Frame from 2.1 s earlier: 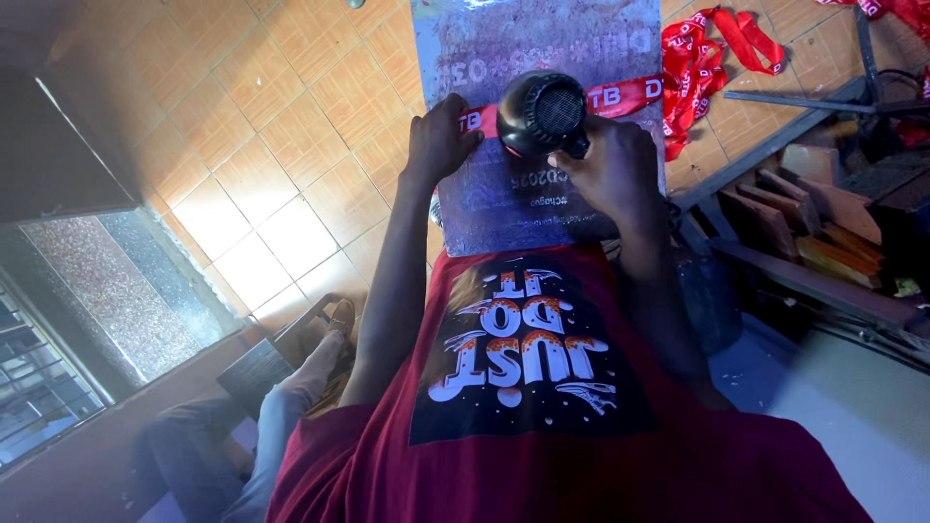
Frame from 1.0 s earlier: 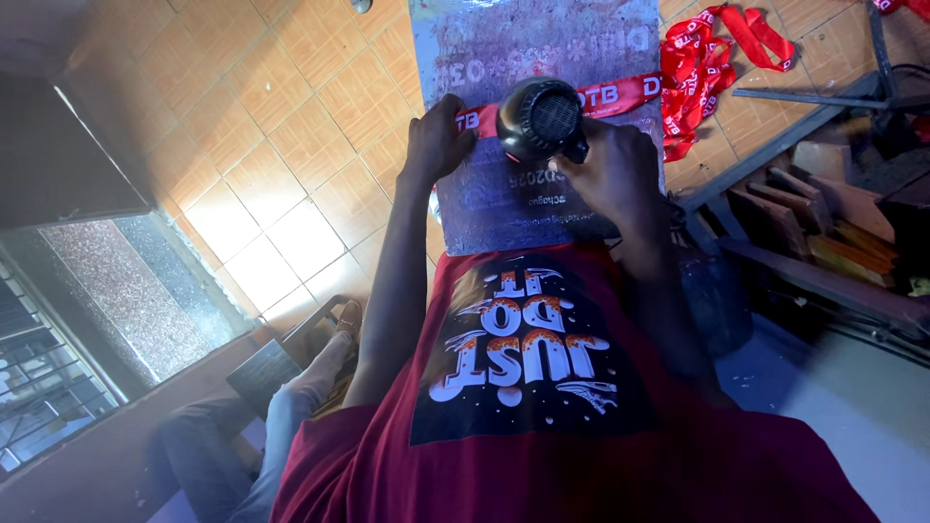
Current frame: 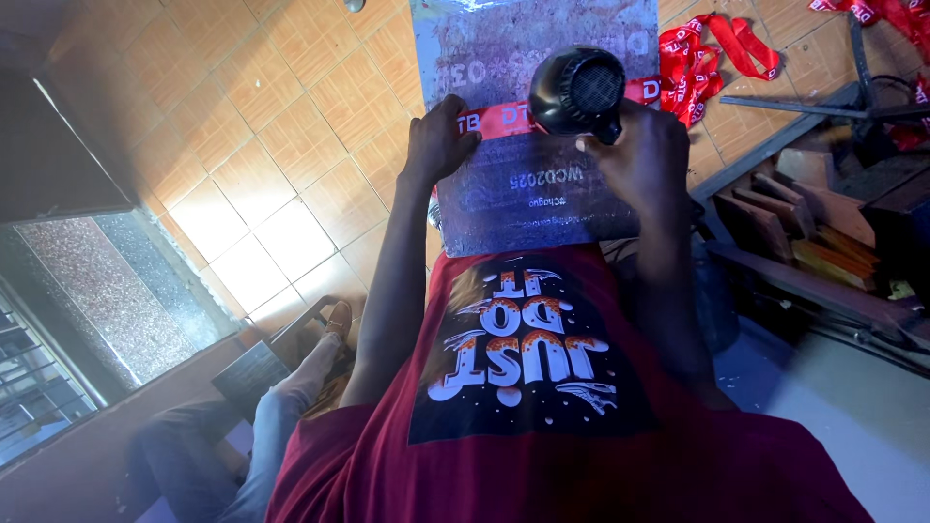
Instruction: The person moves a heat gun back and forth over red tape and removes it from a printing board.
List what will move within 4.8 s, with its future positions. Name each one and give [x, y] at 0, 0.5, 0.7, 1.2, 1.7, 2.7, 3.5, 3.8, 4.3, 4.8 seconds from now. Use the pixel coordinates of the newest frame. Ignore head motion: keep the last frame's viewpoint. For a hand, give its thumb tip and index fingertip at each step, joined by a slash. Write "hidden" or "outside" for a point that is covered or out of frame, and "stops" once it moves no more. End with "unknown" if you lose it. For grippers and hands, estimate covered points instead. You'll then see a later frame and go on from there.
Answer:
black heat gun: [577, 93] [560, 108] [545, 101] [586, 97] [576, 104] [542, 118] [545, 120] [553, 122] [569, 120] [575, 108]
red printed ribbon tape: [506, 119] [497, 121] [491, 120] [505, 126] [505, 129] [484, 126] [488, 125] [491, 124] [501, 128] [504, 129]
left hand: [476, 137]/[466, 116] [475, 136]/[466, 118] [488, 132]/[480, 117] [443, 135]/[440, 125] [476, 126]/[464, 117] [478, 136]/[460, 118] [483, 134]/[460, 120] [481, 132]/[459, 116] [481, 133]/[459, 123] [468, 126]/[461, 123]
right hand: [584, 137]/[604, 134] [575, 149]/[592, 140] [557, 140]/[577, 135] [594, 143]/[613, 137] [588, 146]/[605, 139] [558, 152]/[579, 147] [562, 156]/[582, 151] [569, 159]/[592, 153] [583, 160]/[600, 150] [585, 151]/[608, 145]

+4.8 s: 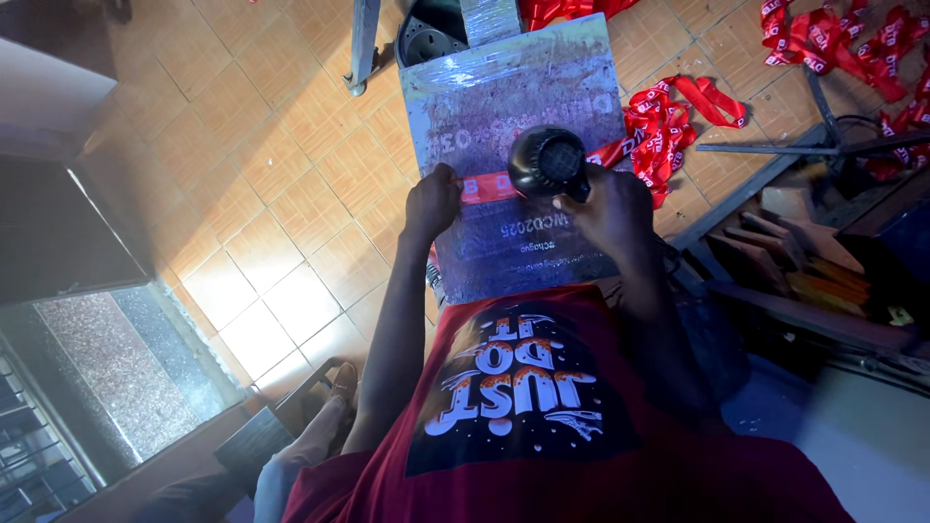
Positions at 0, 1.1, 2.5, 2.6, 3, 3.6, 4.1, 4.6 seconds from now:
black heat gun: [548, 163] [578, 158] [531, 168] [539, 159] [571, 167] [583, 150] [581, 156] [587, 158]
red printed ribbon tape: [491, 186] [507, 181] [482, 182] [487, 181] [503, 178] [507, 178] [497, 184] [518, 175]
left hand: [459, 186]/[453, 183] [476, 190]/[458, 179] [470, 186]/[457, 176] [472, 188]/[457, 177] [470, 188]/[457, 178] [471, 188]/[460, 179] [426, 200]/[416, 198] [491, 181]/[479, 169]
right hand: [561, 199]/[581, 192] [584, 197]/[604, 190] [546, 200]/[561, 193] [551, 195]/[569, 186] [576, 203]/[595, 197] [581, 194]/[602, 186] [586, 198]/[605, 192] [591, 199]/[612, 193]

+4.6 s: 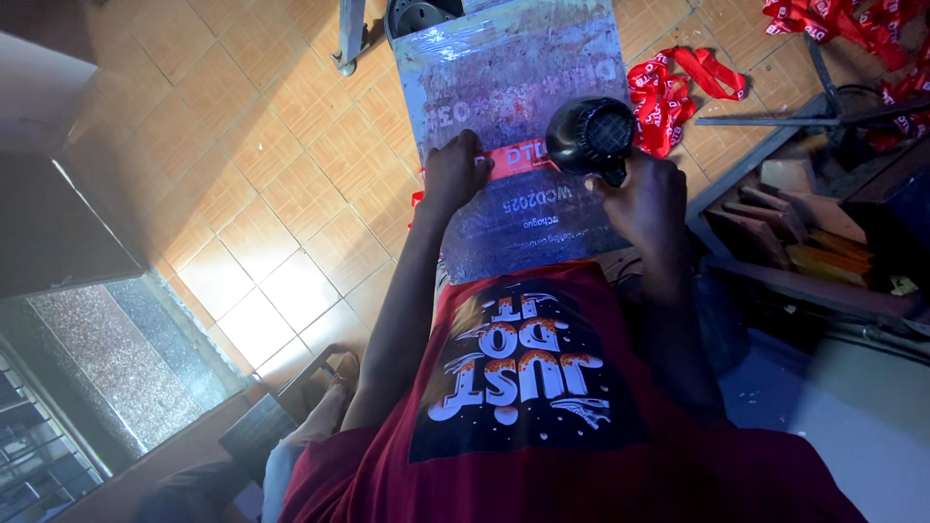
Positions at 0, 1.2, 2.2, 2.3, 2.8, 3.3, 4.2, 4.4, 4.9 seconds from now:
black heat gun: [590, 137] [522, 138] [535, 156] [520, 157] [517, 142] [537, 135] [515, 155] [526, 156] [568, 139]
red printed ribbon tape: [517, 157] [479, 167] [484, 165] [475, 166] [474, 166] [486, 164] [472, 167] [478, 164] [501, 160]
left hand: [490, 163]/[477, 151] [475, 183]/[460, 156] [474, 184]/[461, 155] [474, 184]/[461, 154] [472, 185]/[462, 153] [472, 185]/[463, 155] [467, 181]/[462, 153] [468, 180]/[464, 153] [475, 173]/[463, 157]
right hand: [595, 179]/[616, 172] [537, 174]/[555, 164] [554, 191]/[572, 183] [536, 189]/[555, 181] [537, 176]/[557, 168] [553, 171]/[570, 160] [531, 181]/[550, 180] [545, 188]/[562, 183] [581, 179]/[598, 172]

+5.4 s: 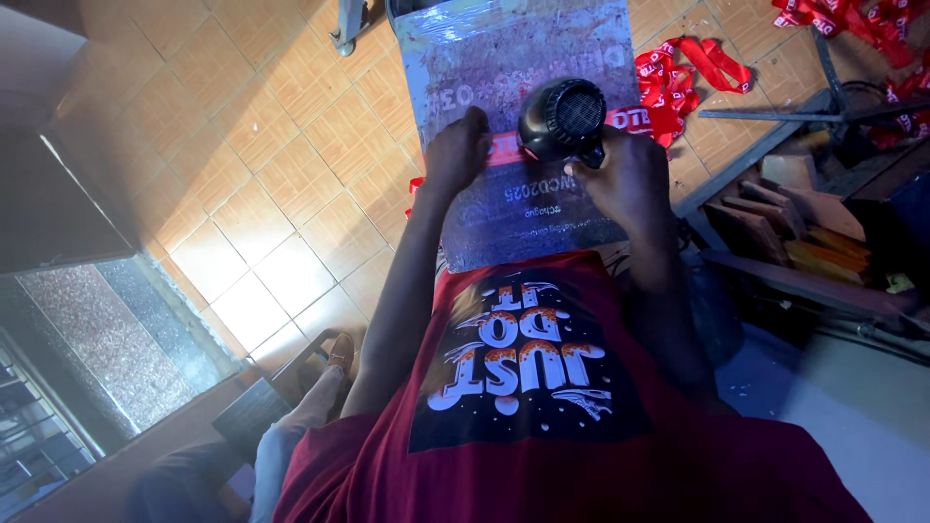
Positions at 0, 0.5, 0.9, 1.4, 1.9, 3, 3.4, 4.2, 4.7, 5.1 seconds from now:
black heat gun: [561, 121] [572, 114] [572, 118] [580, 125] [547, 142] [549, 128] [580, 126] [577, 121] [566, 122] [595, 118]
red printed ribbon tape: [504, 147] [502, 151] [512, 148] [514, 149] [493, 153] [495, 153] [512, 149] [500, 148] [511, 147] [523, 145]
left hand: [486, 145]/[483, 128] [469, 151]/[461, 138] [497, 159]/[492, 141] [495, 164]/[487, 138] [469, 149]/[475, 131] [474, 165]/[478, 132] [473, 165]/[476, 133] [443, 152]/[442, 138] [498, 154]/[486, 127] [500, 170]/[487, 128]
right hand: [573, 158]/[589, 157] [582, 158]/[598, 151] [584, 161]/[599, 152] [590, 165]/[606, 159] [563, 175]/[584, 171] [564, 167]/[579, 158] [591, 166]/[612, 159] [587, 161]/[604, 155] [574, 161]/[594, 155] [605, 161]/[620, 155]

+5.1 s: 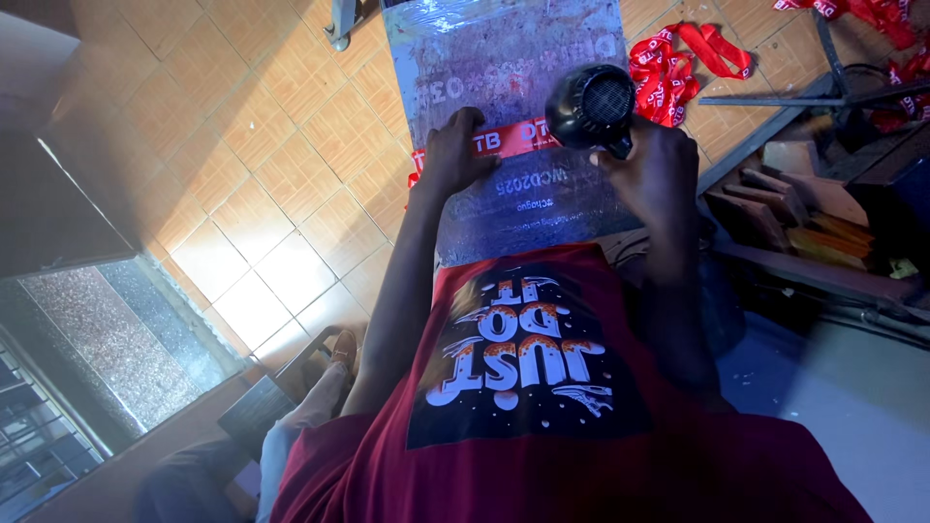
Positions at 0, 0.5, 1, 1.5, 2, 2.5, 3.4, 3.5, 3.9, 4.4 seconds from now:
black heat gun: [590, 108] [549, 124] [590, 118] [577, 99] [616, 98] [597, 122] [580, 112] [581, 112] [594, 103] [590, 96]
red printed ribbon tape: [519, 137] [492, 142] [514, 137] [510, 139] [522, 135] [516, 137] stops
right hand: [601, 152]/[617, 144] [565, 160]/[581, 154] [599, 161]/[616, 152] [582, 142]/[602, 132] [616, 150]/[635, 138] [599, 169]/[616, 156] [580, 159]/[595, 139] [579, 163]/[594, 142] [569, 157]/[588, 131] [561, 134]/[571, 136]

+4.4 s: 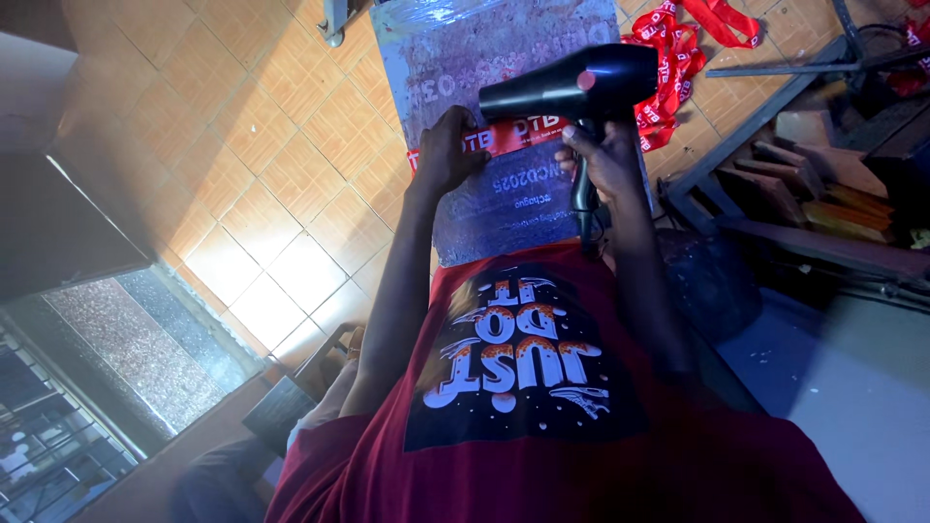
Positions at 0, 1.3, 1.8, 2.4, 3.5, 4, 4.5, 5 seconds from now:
black heat gun: [589, 87] [562, 92] [593, 99] [569, 109] hidden hidden hidden hidden
red printed ribbon tape: [511, 135] [472, 155] [479, 186] [437, 167] [413, 149] [412, 145] [427, 145] [451, 146]
left hand: [485, 158]/[470, 126] [469, 163]/[464, 147] [460, 186]/[451, 188] [435, 176]/[429, 174] [410, 156]/[407, 135] [410, 150]/[404, 145] [428, 151]/[426, 147] [439, 154]/[438, 140]
right hand: [561, 127]/[571, 129] [497, 136]/[519, 142] [573, 152]/[605, 134] [429, 182]/[445, 161] [412, 160]/[413, 155] [420, 155]/[421, 151] [426, 153]/[429, 151] [451, 145]/[457, 144]

